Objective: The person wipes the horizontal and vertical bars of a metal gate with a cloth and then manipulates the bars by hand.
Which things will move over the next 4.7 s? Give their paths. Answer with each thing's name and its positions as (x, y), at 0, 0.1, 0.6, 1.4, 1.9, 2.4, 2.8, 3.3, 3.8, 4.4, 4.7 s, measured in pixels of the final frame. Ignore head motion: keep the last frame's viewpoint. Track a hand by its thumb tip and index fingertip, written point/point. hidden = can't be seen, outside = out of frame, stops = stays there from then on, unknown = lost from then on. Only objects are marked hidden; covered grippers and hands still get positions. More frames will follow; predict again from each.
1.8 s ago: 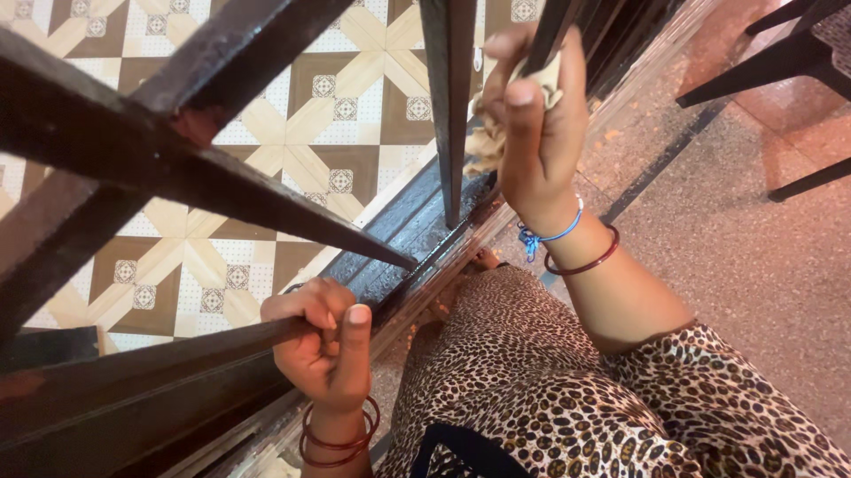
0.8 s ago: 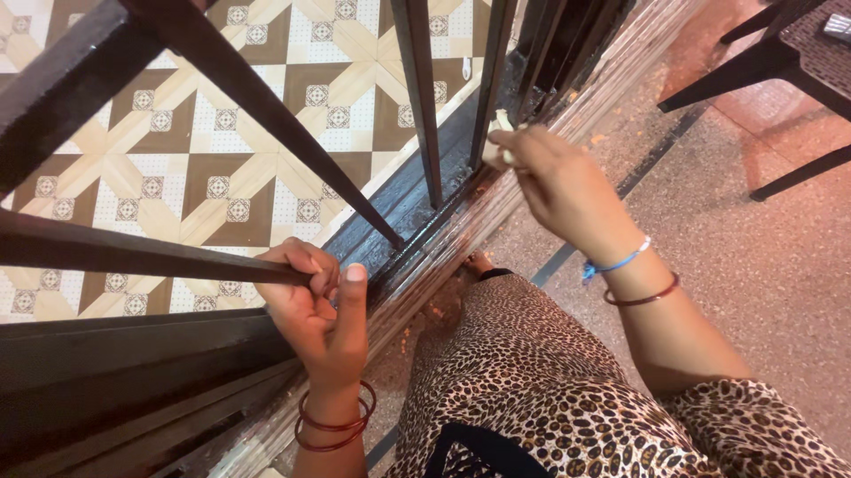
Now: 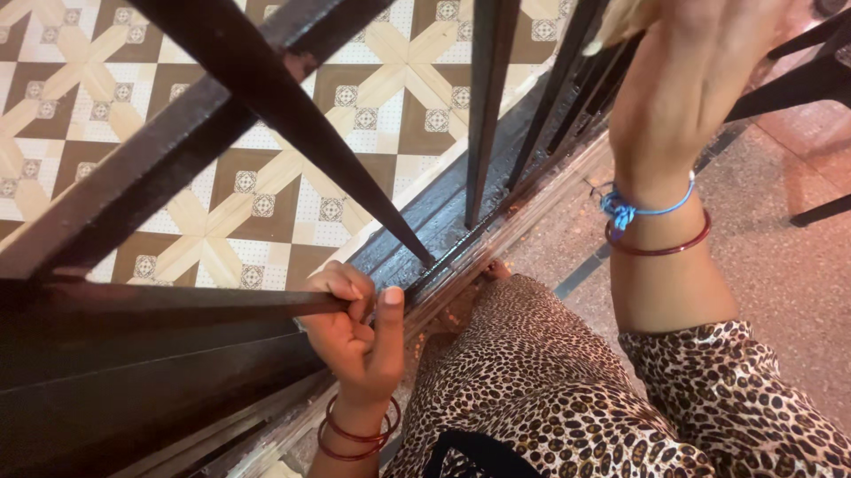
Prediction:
small beige cloth: (620, 21) (609, 40) (567, 111) (581, 158) (575, 172) (499, 145) (481, 211) (505, 217) (471, 291) (369, 334) (350, 277)
left hand: (395, 290)/(355, 290) (396, 289)/(356, 292) (394, 285)/(360, 287) (415, 268)/(369, 259) (423, 273)/(373, 260) (421, 261)/(376, 258) (419, 262)/(378, 258) (430, 266)/(388, 260) (467, 332)/(350, 258) (350, 335)/(295, 298) (358, 269)/(230, 261)
right hand: (720, 29)/outside outside (598, 41)/(602, 20) (609, 166)/(595, 140) (632, 142)/(621, 109) (511, 124)/(474, 69) (490, 193)/(458, 181) (519, 214)/(505, 185) (481, 272)/(460, 256) (484, 346)/(426, 309) (705, 56)/(715, 5)

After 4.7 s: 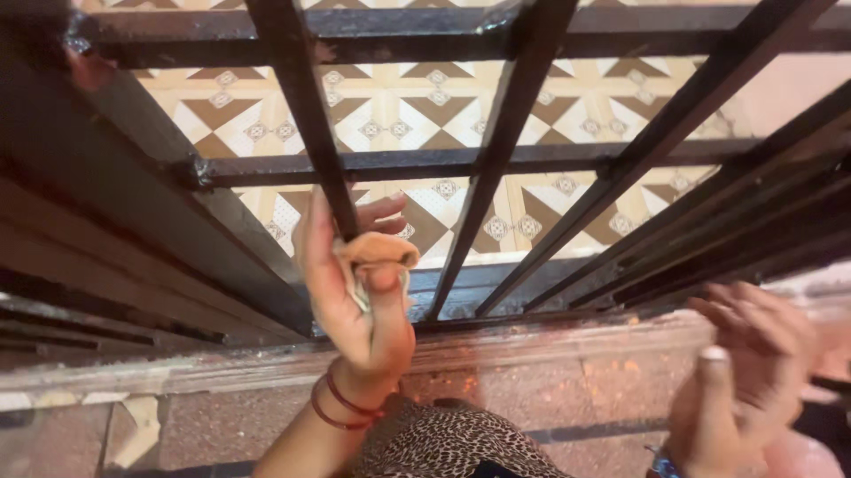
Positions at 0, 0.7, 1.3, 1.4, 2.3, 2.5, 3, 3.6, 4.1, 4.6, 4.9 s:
small beige cloth: (376, 262) (382, 273) (399, 315) (403, 342) (491, 248) (484, 251) (463, 292) (479, 369) (540, 350) (577, 259) (575, 257)
left hand: (386, 261)/(325, 193) (383, 254)/(343, 217) (401, 308)/(364, 280) (407, 335)/(365, 304) (525, 204)/(495, 183) (505, 212)/(494, 200) (475, 265)/(466, 257) (477, 348)/(457, 317) (564, 362)/(552, 280) (602, 240)/(588, 204) (583, 243)/(578, 211)
right hand: (705, 339)/(732, 312) (577, 272)/(564, 277) (569, 292)/(552, 284) (568, 292)/(551, 284) (573, 289)/(560, 284) (573, 287)/(559, 282) (576, 279)/(562, 279) (572, 284)/(565, 289) stops

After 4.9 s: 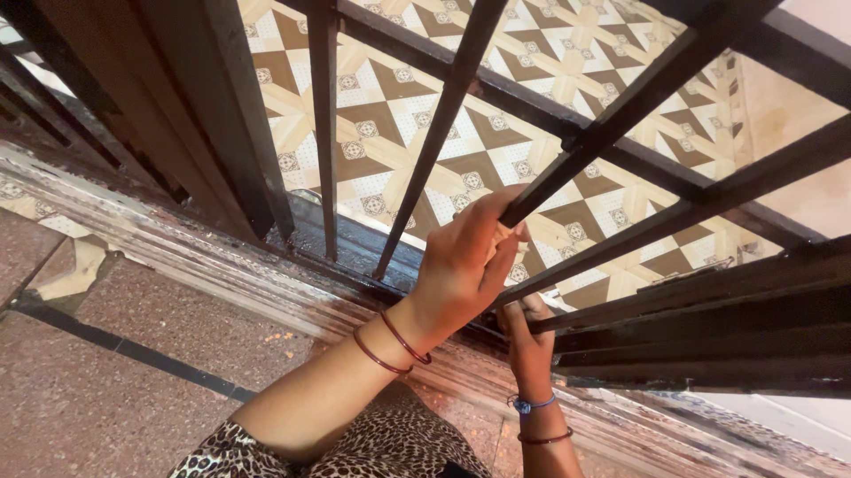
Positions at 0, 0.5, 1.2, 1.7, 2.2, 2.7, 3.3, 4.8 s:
small beige cloth: (503, 236) (445, 286) (438, 359) (596, 276) (574, 283) (525, 298) hidden (312, 205)
left hand: (517, 231)/(523, 193) (461, 276)/(455, 258) (438, 362)/(452, 317) (602, 286)/(626, 215) (578, 273)/(599, 212) (512, 298)/(525, 261) (414, 335)/(446, 311) (325, 229)/(335, 196)
right hand: (509, 299)/(500, 300) (505, 300)/(496, 301) (508, 302)/(503, 310) (510, 304)/(521, 282) (509, 303)/(515, 286) (515, 296)/(506, 295) (512, 286)/(507, 291) (574, 274)/(581, 276)

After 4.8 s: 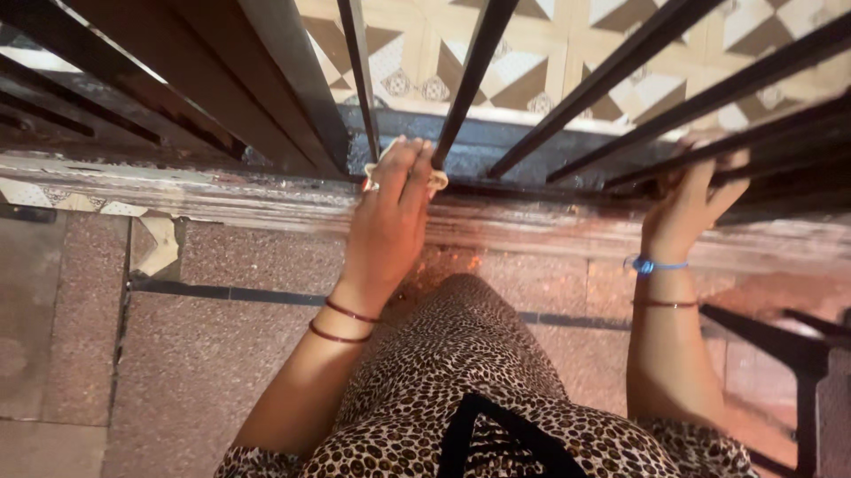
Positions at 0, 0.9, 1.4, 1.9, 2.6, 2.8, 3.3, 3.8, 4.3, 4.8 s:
small beige cloth: (406, 165) (486, 236) (581, 181) (531, 203) (460, 234) (507, 236) (500, 220) hidden hidden hidden
left hand: (427, 187)/(428, 148) (456, 276)/(475, 245) (349, 225)/(359, 221) (329, 253)/(338, 249) (336, 263)/(347, 261) (354, 263)/(365, 262) (328, 261)/(339, 259) (319, 273)/(331, 268) (326, 276)/(338, 272) (340, 282)/(350, 281)
right hand: (705, 148)/(713, 147) (490, 247)/(477, 210) (564, 223)/(564, 201) (369, 187)/(361, 143) (462, 232)/(461, 212) (509, 253)/(523, 235) (494, 225)/(506, 202) (327, 198)/(340, 141) (413, 199)/(467, 176) (525, 218)/(589, 200)

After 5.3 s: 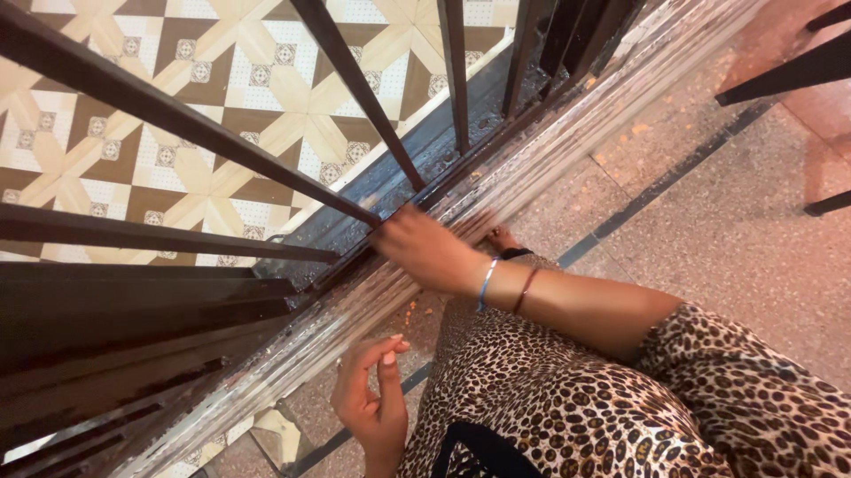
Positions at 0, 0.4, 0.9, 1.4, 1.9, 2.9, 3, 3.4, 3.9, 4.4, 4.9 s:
small beige cloth: hidden hidden hidden hidden (432, 204) (442, 199) (464, 169) (432, 188) (388, 212) (342, 238) (317, 277)
left hand: (389, 351)/(393, 339) (371, 371)/(377, 361) (379, 358)/(385, 348) (381, 353)/(387, 342) (377, 352)/(382, 342) (380, 345)/(387, 336) (378, 344)/(385, 334) (387, 342)/(394, 331) (394, 338)/(401, 326) (415, 330)/(421, 317) (400, 350)/(405, 338)
right hand: (400, 257)/(374, 237) (401, 282)/(370, 273) (409, 211)/(358, 184) (401, 215)/(363, 190) (446, 227)/(409, 214) (457, 196)/(446, 188) (481, 168)/(479, 163) (457, 133)/(455, 127) (518, 87)/(513, 76) (372, 233)/(345, 225) (346, 267)/(314, 263)

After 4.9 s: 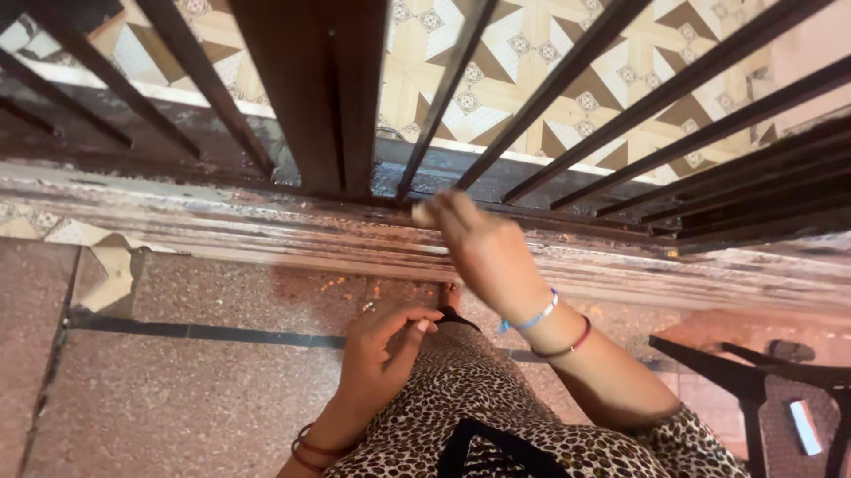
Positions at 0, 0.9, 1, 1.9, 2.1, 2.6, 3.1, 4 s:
small beige cloth: (424, 212) outside outside (552, 213) (662, 210) outside outside (614, 291)
left hand: (423, 320)/(434, 315) (398, 322)/(411, 314) (400, 321)/(411, 315) (419, 322)/(430, 318) (431, 319)/(441, 317) (474, 326)/(485, 321) (484, 331)/(492, 331) (573, 349)/(562, 296)
right hand: (450, 229)/(435, 202) outside outside (557, 233)/(552, 215) (658, 250)/(665, 218) outside outside (625, 317)/(624, 294)

